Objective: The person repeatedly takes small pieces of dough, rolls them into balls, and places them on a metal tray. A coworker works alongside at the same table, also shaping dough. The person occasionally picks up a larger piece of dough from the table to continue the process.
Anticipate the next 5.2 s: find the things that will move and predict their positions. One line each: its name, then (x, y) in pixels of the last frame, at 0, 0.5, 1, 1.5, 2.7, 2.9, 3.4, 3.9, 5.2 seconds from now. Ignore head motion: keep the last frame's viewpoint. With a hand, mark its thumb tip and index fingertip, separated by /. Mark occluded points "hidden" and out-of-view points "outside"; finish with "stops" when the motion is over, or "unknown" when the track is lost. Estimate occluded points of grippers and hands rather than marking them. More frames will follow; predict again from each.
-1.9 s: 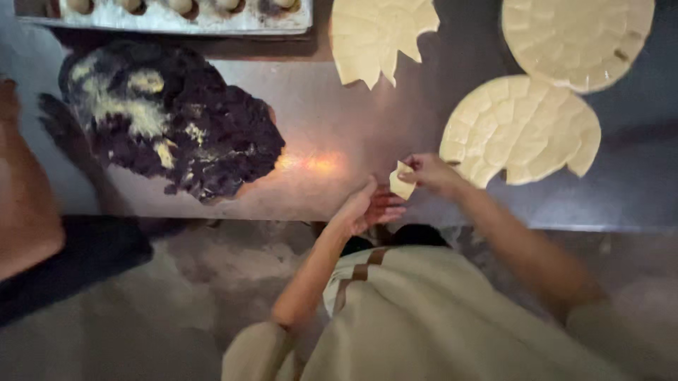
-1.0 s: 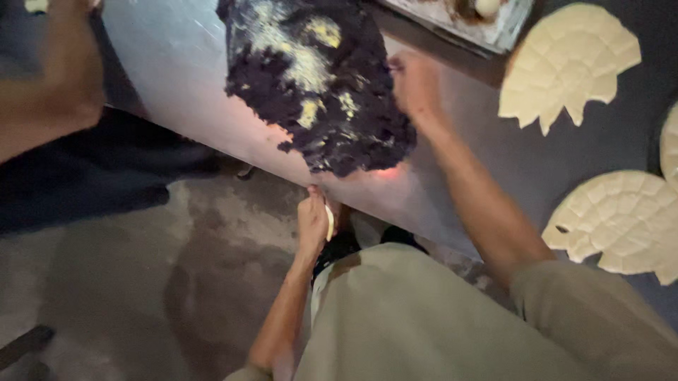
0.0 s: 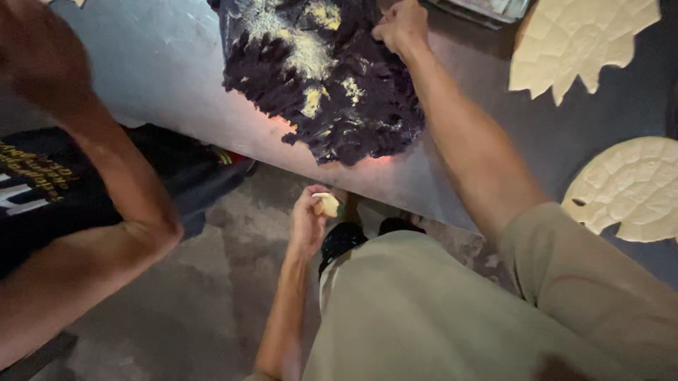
small pale dough piece: (326, 204) (341, 172) (374, 95) (464, 109) (481, 176) (478, 174) (468, 170) (476, 169) (539, 188)
small lump of purple filling: hidden hidden (425, 93) (463, 114) (475, 169) (476, 176) hidden hidden hidden
left hand: (317, 192)/(325, 188) (324, 160)/(343, 160) (363, 85)/(373, 88) (464, 122)/(462, 96) (472, 176)/(475, 168) (470, 174)/(478, 166) (465, 175)/(472, 161) (470, 169)/(474, 162) (526, 176)/(537, 177)
right hand: (367, 29)/(380, 21) (385, 32)/(390, 20) (431, 85)/(422, 68) (474, 121)/(473, 105) (479, 204)/(478, 188) (480, 198)/(493, 179) (477, 170)/(482, 158) (482, 174)/(482, 161) (547, 196)/(557, 180)

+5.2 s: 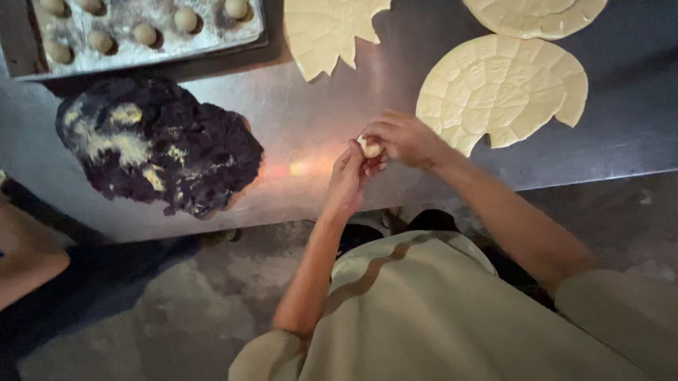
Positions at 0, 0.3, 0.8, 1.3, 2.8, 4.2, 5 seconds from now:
small pale dough piece: (370, 147) (352, 148) (337, 141) (343, 143) (362, 155) hidden hidden
left hand: (355, 142)/(374, 137) (337, 139)/(353, 133) (328, 141)/(336, 127) (332, 139)/(347, 127) (345, 143)/(364, 141) (265, 222)/(246, 198) (249, 218)/(250, 204)
right hand: (376, 151)/(368, 135) (379, 141)/(369, 128) (360, 139)/(348, 119) (367, 147)/(355, 131) (376, 155)/(365, 138) (357, 154)/(357, 146) (350, 150)/(350, 139)

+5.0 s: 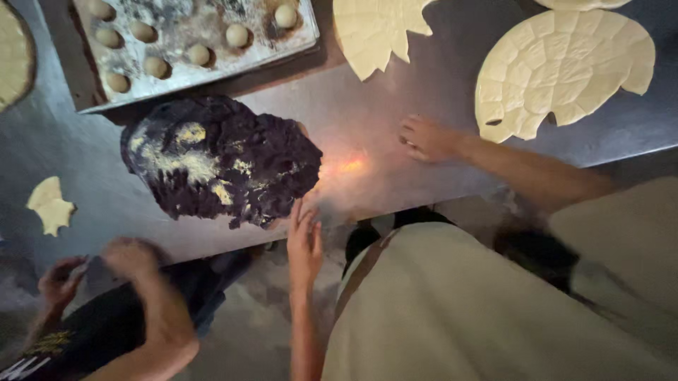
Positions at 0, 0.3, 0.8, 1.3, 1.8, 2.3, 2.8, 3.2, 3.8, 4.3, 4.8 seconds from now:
small pale dough piece: hidden hidden hidden outside outside outside (409, 142) (324, 221) (289, 207) (286, 196) (350, 139)
small lump of purple filling: hidden hidden hidden hidden hidden hidden hidden hidden hidden (308, 132) (377, 124)
left hand: (315, 223)/(314, 210) (325, 238)/(322, 226) (327, 244)/(325, 233) (274, 238)/(273, 225) (280, 254)/(281, 241) (333, 241)/(333, 230) (387, 149)/(407, 145) (309, 213)/(320, 204) (276, 198)/(297, 198) (284, 196)/(283, 186) (339, 137)/(343, 128)
right hand: (401, 145)/(400, 134) (387, 102)/(388, 82) (394, 128)/(386, 100) outside (357, 56)/(355, 38) outside (425, 125)/(409, 109) (297, 126)/(299, 116) (304, 135)/(313, 125) (304, 142)/(302, 129) (388, 128)/(379, 118)

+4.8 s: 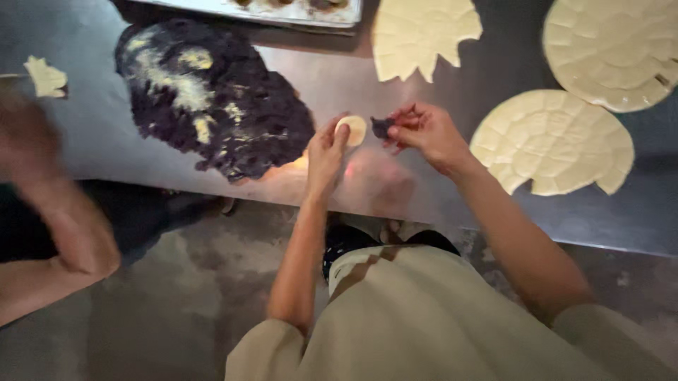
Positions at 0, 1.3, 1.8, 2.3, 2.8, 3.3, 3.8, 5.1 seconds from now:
small pale dough piece: (352, 130) (413, 166) (405, 159) (412, 156) (413, 156) (410, 155) (411, 150) (441, 146)
left hand: (342, 126)/(349, 119) (400, 172)/(405, 162) (400, 170)/(398, 159) (399, 165)/(408, 154) (413, 156)/(420, 145) (400, 155)/(407, 146) (400, 151)/(403, 136) (412, 137)/(435, 139)
right hand: (390, 134)/(386, 122) (414, 173)/(416, 165) (408, 165)/(408, 150) (414, 172)/(411, 162) (418, 159)/(421, 152) (408, 164)/(407, 148) (414, 149)/(416, 146) (437, 151)/(441, 133)

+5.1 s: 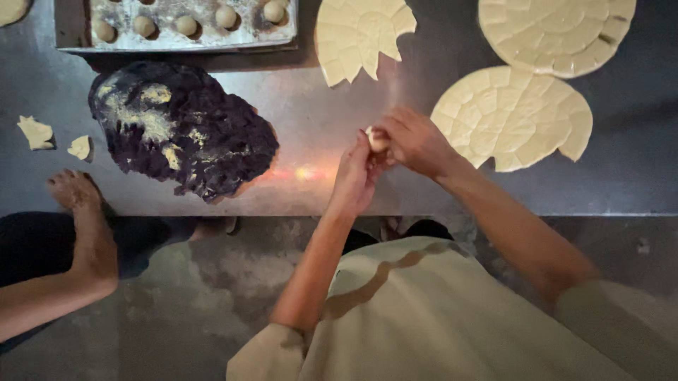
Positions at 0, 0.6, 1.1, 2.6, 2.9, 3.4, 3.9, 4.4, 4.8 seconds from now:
small pale dough piece: hidden hidden hidden hidden hidden outside outside outside (477, 50)
left hand: (360, 134)/(384, 132) (363, 139)/(374, 126) (387, 174)/(383, 137) (261, 215)/(264, 203) (271, 233)/(273, 220) (246, 210)/(251, 199) (204, 223)/(209, 213) (247, 212)/(253, 201) (310, 195)/(322, 192)
right hand: (381, 144)/(378, 127) (382, 140)/(376, 130) (403, 114)/(418, 72) (366, 108)/(371, 89) (351, 85)/(363, 46) (354, 98)/(350, 84) outside outside (455, 48)/(473, 31)

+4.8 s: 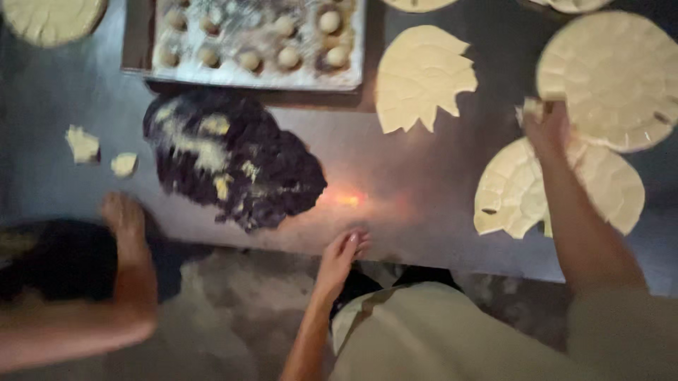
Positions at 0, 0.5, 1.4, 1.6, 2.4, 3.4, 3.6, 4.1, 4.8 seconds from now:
small pale dough piece: (531, 111) (341, 233) (281, 225) (287, 220) (369, 195) (413, 209) (414, 204) (410, 199) (415, 203)
small lump of purple filling: hidden hidden hidden (314, 145) (374, 200) hidden hidden hidden hidden
left hand: (353, 236)/(363, 232) (327, 225)/(337, 220) (269, 211)/(281, 216) (269, 201)/(287, 218) (365, 201)/(365, 187) (405, 212)/(407, 202) (408, 213)/(407, 203) (405, 208)/(408, 194) (408, 202)/(412, 192)
right hand: (509, 107)/(528, 94) (336, 172)/(335, 163) (311, 154)/(320, 138) (309, 152)/(311, 141) (381, 200)/(375, 184) (417, 209)/(417, 202) (420, 215)/(417, 204) (420, 205)/(413, 197) (416, 212)/(415, 197)

